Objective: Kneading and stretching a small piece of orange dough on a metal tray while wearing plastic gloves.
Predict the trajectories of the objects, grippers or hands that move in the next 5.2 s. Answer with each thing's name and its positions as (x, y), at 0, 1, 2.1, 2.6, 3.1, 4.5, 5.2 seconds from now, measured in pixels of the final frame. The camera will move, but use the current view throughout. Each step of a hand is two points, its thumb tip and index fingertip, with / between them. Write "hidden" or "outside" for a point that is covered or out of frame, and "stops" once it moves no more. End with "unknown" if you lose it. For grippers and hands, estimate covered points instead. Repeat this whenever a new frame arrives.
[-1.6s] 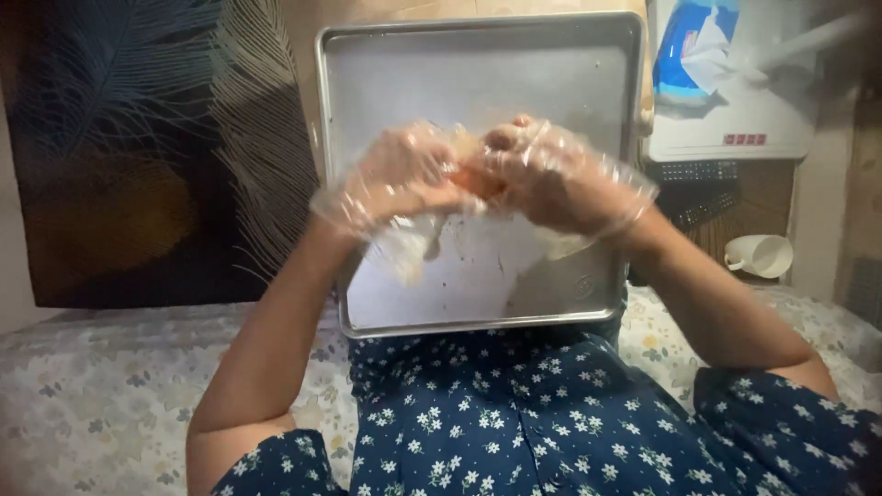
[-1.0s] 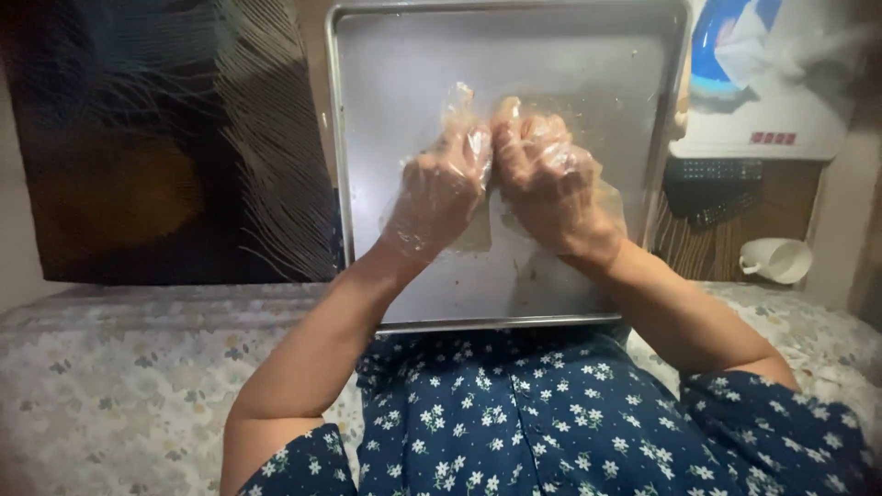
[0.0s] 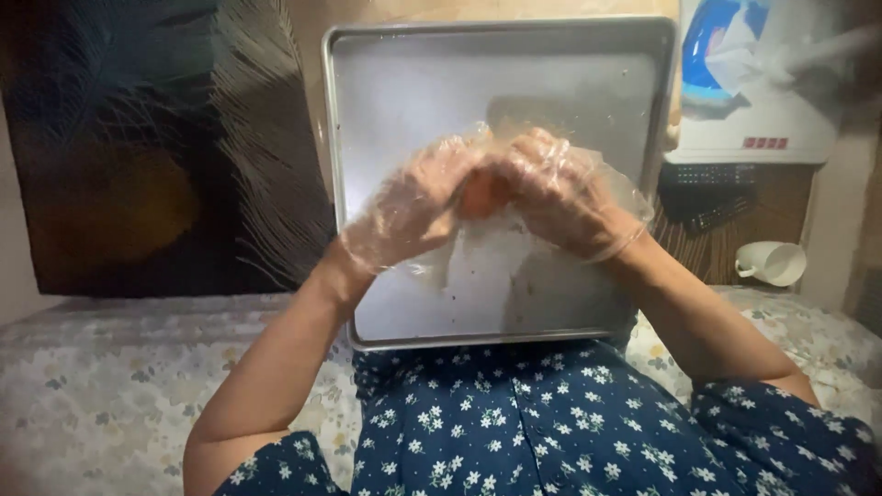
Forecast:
orange dough: (482, 190) (493, 206) (495, 184) stops
left hand: (456, 197)/(494, 161) (483, 211)/(485, 190) (463, 185)/(473, 173) (370, 188)/(387, 176) (399, 188)/(400, 155) (492, 215)/(491, 190) (457, 211)/(467, 195)
right hand: (504, 177)/(481, 169) (502, 215)/(499, 194) (526, 176)/(505, 157) (579, 157)/(553, 133) (516, 177)/(503, 129) (517, 212)/(508, 171) (641, 169)/(586, 126)

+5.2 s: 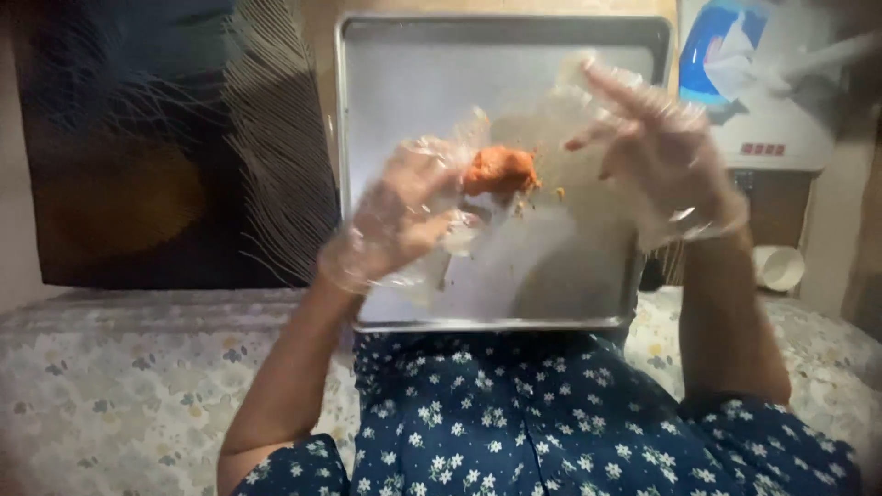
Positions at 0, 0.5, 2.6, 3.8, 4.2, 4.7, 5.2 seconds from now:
orange dough: (499, 171) (483, 165) (513, 183) (504, 188) (505, 182) (507, 175) (492, 170)
left hand: (460, 196)/(471, 180) (477, 183)/(492, 173) (478, 201)/(495, 166) (477, 215)/(473, 183) (489, 187)/(494, 163) (424, 167)/(447, 162) (471, 192)/(489, 160)
right hand: (636, 149)/(584, 109) (493, 187)/(494, 182) (536, 153)/(508, 184) (546, 199)/(510, 149) (508, 173)/(489, 176) (519, 193)/(518, 152) (510, 156)/(482, 140)

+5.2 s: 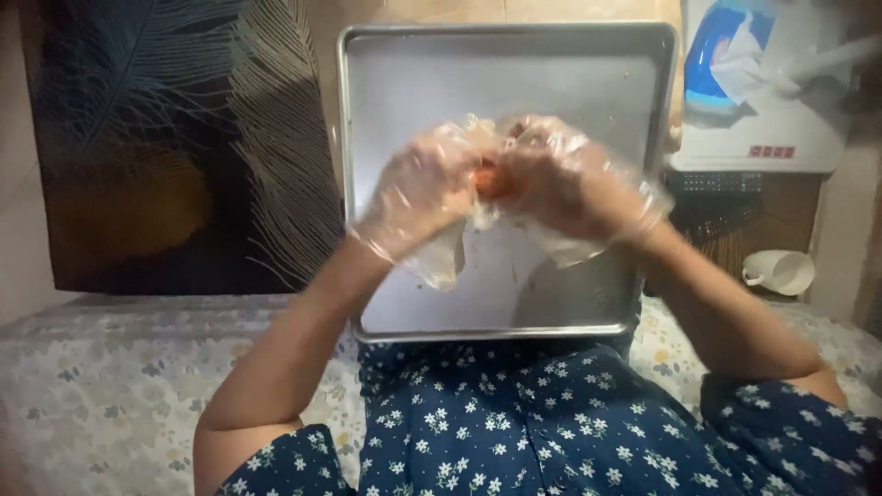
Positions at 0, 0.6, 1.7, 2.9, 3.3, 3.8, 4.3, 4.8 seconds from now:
orange dough: (492, 179) (515, 178) (515, 182) (517, 182) (502, 184) stops
left hand: (472, 199)/(490, 167) (472, 202)/(472, 194) (488, 209)/(481, 176) (491, 232)/(471, 179) (504, 195)/(495, 181) (495, 198)/(494, 176) (486, 207)/(484, 184) (476, 159)/(484, 150)
right hand: (511, 163)/(482, 148) (538, 195)/(505, 150) (549, 207)/(531, 154) (576, 198)/(552, 136) (514, 173)/(509, 170) (531, 193)/(501, 153) (528, 193)/(501, 163) (517, 161)/(516, 152)

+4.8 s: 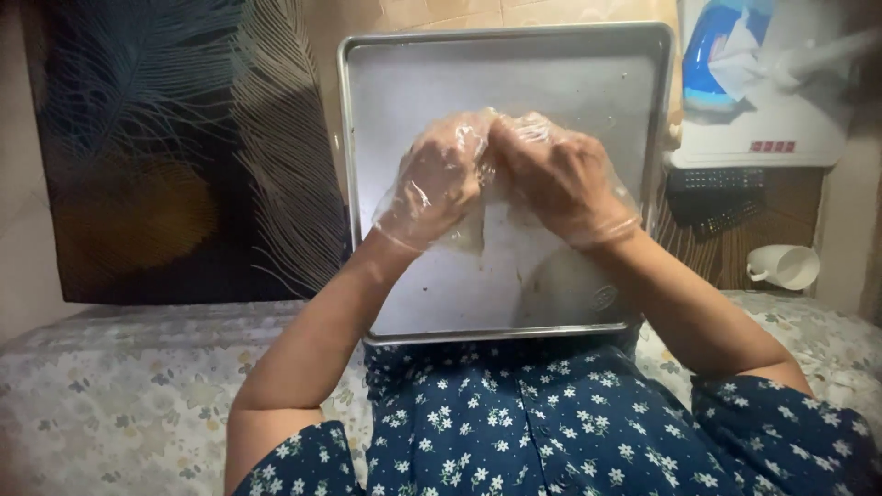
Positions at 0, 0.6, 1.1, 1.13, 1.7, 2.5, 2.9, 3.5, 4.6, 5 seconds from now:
left hand: (473, 162)/(481, 153) (461, 204)/(480, 169) (477, 174)/(492, 171) (475, 178)/(491, 173) (495, 203)/(487, 176) (465, 201)/(473, 161) (459, 172)/(475, 170) (464, 229)/(480, 189) (457, 157)/(468, 141) (447, 153)/(466, 139)
right hand: (513, 164)/(513, 155) (530, 186)/(502, 162) (511, 186)/(512, 177) (513, 186)/(511, 176) (515, 197)/(499, 165) (547, 208)/(530, 151) (518, 174)/(494, 161) (542, 208)/(533, 176) (594, 47)/(548, 36) (528, 43)/(517, 29)

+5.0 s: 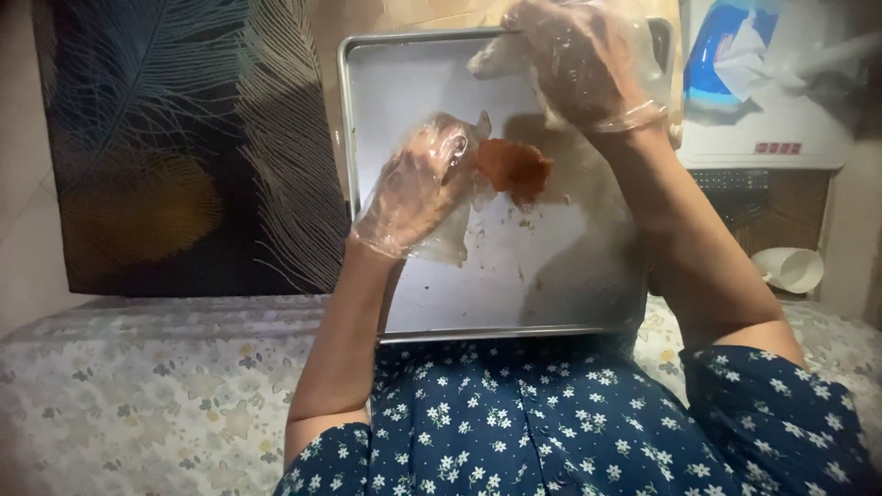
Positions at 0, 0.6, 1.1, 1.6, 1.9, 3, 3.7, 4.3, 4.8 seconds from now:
orange dough: (513, 167) (507, 185) (492, 177) (501, 177) (491, 172) (491, 166) (497, 171) (500, 148) (502, 160)
metal tray: (506, 182) (500, 201) stops
left hand: (447, 148)/(467, 135) (479, 193)/(471, 171) (474, 183)/(479, 169) (464, 187)/(465, 170) (464, 195)/(477, 158) (484, 190)/(470, 169) (453, 195)/(476, 150) (480, 172)/(492, 141) (441, 151)/(470, 157)
right hand: (530, 39)/(520, 25) (541, 94)/(522, 70) (509, 190)/(502, 168) (535, 198)/(511, 150) (508, 173)/(497, 160) (534, 190)/(519, 160) (530, 174)/(505, 136) (514, 165)/(513, 148) (566, 166)/(534, 140)

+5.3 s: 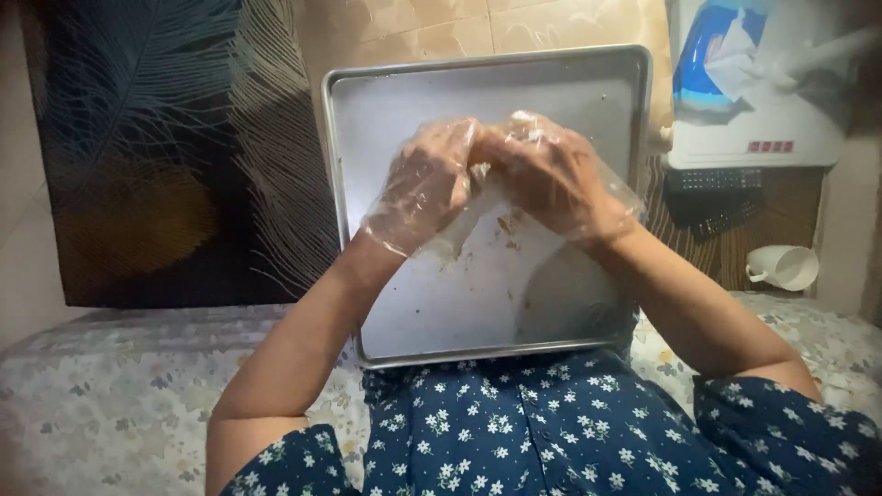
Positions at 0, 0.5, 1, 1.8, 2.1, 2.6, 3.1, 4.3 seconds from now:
orange dough: (482, 149) (475, 167) (493, 188) (497, 207) (484, 217) (487, 198) (460, 254) (456, 191)
left hand: (468, 170)/(471, 155) (447, 191)/(469, 162) (447, 213)/(475, 189) (482, 223)/(484, 202) (448, 274)/(450, 198) (435, 216)/(448, 201) (422, 229)/(437, 200) (437, 235)/(426, 138)
right hand: (494, 155)/(476, 140) (503, 181)/(494, 151) (534, 210)/(519, 185) (525, 196)/(501, 166) (538, 227)/(523, 171) (546, 179)/(527, 131) (476, 257)/(470, 240) (509, 222)/(490, 183)

